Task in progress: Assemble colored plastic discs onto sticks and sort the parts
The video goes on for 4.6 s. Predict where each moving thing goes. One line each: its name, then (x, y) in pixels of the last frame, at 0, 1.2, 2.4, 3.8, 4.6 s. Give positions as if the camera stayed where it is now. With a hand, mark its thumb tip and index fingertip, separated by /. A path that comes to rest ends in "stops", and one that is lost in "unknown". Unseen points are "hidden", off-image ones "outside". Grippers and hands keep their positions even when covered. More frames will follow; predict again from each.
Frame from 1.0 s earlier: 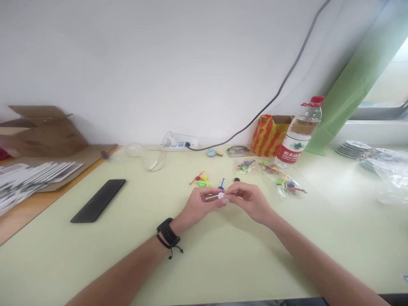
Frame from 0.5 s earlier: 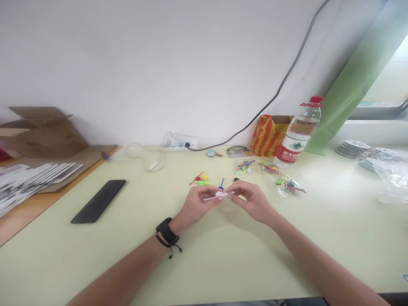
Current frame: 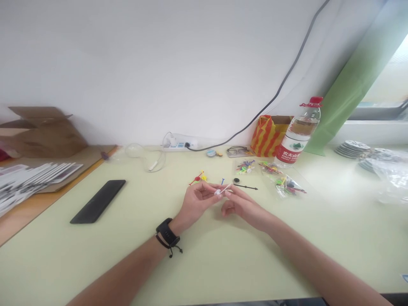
left hand: (223, 198)/(218, 196) (222, 195)/(222, 191) (220, 192)/(221, 187) (218, 191)/(219, 186) (218, 190)/(217, 185)
right hand: (226, 193)/(220, 193) (228, 193)/(226, 189) (234, 187)/(233, 192) (234, 184)/(227, 195) (237, 180)/(229, 195)

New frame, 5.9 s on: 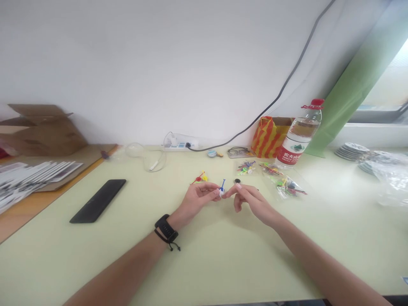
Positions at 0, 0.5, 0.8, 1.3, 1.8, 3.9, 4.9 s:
white plastic stick with disc: (221, 194) (221, 192) (221, 191) (223, 193) (228, 187) (228, 194) (228, 194)
black plastic stick: (248, 187) (248, 187) (248, 187) (248, 187) hidden (246, 187) (242, 176)
left hand: (221, 192)/(221, 190) (220, 191)/(221, 188) (220, 191)/(220, 188) (222, 192)/(222, 188) (217, 187)/(218, 186) (240, 226)/(296, 224) (225, 194)/(219, 194)
right hand: (237, 185)/(227, 198) (244, 178)/(241, 208) (241, 179)/(228, 199) (226, 198)/(227, 202) (231, 193)/(232, 194) (251, 190)/(247, 191) (243, 188)/(237, 182)

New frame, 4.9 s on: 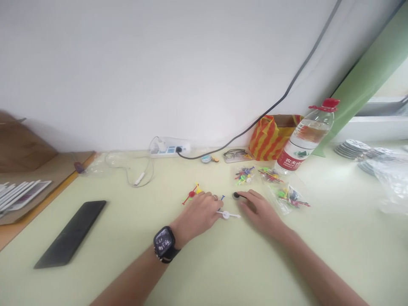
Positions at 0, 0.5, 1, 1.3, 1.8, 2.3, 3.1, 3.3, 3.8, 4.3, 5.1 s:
white plastic stick with disc: (226, 215) (226, 215) (229, 211) (228, 207) (227, 203) (224, 199) (222, 198) (224, 201) (224, 201) (225, 198) (213, 200)
black plastic stick: (243, 196) (243, 198) (240, 212) (238, 209) (234, 207) (231, 205) (230, 201) (231, 200) (242, 193) (242, 195) (229, 215)
blue plastic stick with disc: (221, 200) (221, 200) (220, 205) (220, 203) (220, 203) (219, 201) (218, 203) (215, 202) (215, 202) (219, 198) (206, 201)
left hand: (223, 214)/(217, 214) (222, 212)/(219, 215) (222, 210)/(227, 194) (220, 210)/(224, 200) (223, 207)/(227, 198) (221, 205)/(225, 189) (217, 200)/(221, 188) (207, 192)/(208, 189) (203, 199)/(204, 190) (218, 200)/(221, 200) (220, 219)/(220, 212)
right hand: (244, 204)/(236, 196) (242, 205)/(238, 197) (236, 215)/(238, 219) (234, 212)/(236, 215) (235, 210)/(236, 213) (232, 207)/(236, 213) (230, 204)/(233, 210) (228, 202)/(233, 208) (238, 195)/(239, 196) (239, 197)/(237, 199) (228, 218)/(227, 218)

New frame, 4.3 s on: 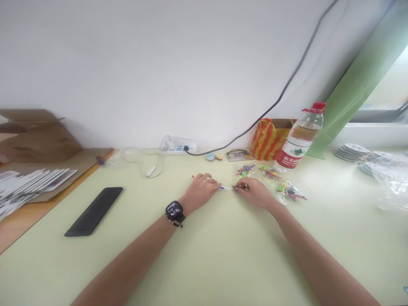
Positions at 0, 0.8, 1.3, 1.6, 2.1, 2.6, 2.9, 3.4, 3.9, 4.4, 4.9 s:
white plastic stick with disc: (226, 188) (215, 185) stops
black plastic stick: (242, 187) (229, 198) (216, 200) (216, 202) (216, 206) (217, 205) (219, 205) (221, 205) (220, 200) stops
blue plastic stick with disc: (221, 188) (209, 186) stops
left hand: (219, 189)/(222, 190) (220, 202)/(221, 198) (223, 208)/(223, 197) (222, 205)/(224, 199) (220, 208)/(226, 202) (219, 209)/(225, 204) (220, 209)/(225, 204) (218, 205)/(218, 199) (217, 201)/(217, 196) stops
right hand: (239, 189)/(238, 191) (228, 202)/(227, 202) (225, 203)/(219, 197) (224, 204)/(222, 201) (225, 205)/(222, 208) (224, 206)/(223, 208) (224, 205)/(225, 206) (229, 199)/(224, 194) (236, 189)/(237, 209) (229, 195)/(226, 204) (237, 188)/(237, 214)

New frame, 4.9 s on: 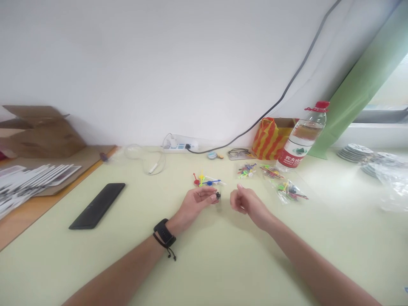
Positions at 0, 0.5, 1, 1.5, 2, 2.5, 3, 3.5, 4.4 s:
left hand: (216, 197)/(217, 192) (217, 197)/(218, 190) (216, 196)/(217, 190) (216, 197)/(217, 190) (215, 195)/(214, 189) (215, 196)/(216, 189) (215, 196)/(215, 190) (215, 196)/(216, 191) (211, 195)/(205, 178)
right hand: (238, 185)/(238, 211) (232, 190)/(225, 198) (236, 186)/(239, 209) (232, 189)/(226, 202) (234, 187)/(241, 214) (234, 187)/(227, 198) (232, 188)/(240, 216) (228, 191)/(225, 203) (226, 201)/(223, 194)

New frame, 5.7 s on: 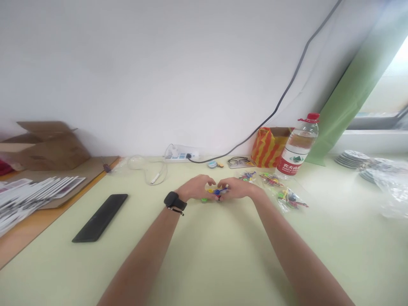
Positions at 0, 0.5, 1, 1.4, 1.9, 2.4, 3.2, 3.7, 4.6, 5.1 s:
small clear plastic bag: hidden (196, 163) (197, 162) (200, 164) (209, 175) (215, 181) (221, 181) (218, 195) (220, 182) (218, 167)
left hand: (216, 196)/(215, 186) (205, 162)/(203, 161) (206, 160)/(204, 158) (201, 149)/(202, 144) (205, 161)/(201, 153) (206, 177)/(207, 169) (207, 184)/(208, 182) (211, 175)/(210, 177) (207, 178)/(209, 165) (201, 160)/(199, 161)
right hand: (221, 199)/(218, 190) (231, 189)/(230, 183) (237, 187)/(235, 182) (237, 175)/(235, 173) (229, 175)/(224, 159) (226, 176)/(220, 171) (235, 174)/(233, 174) (232, 181)/(232, 179) (232, 182)/(229, 180) (238, 159)/(240, 165)

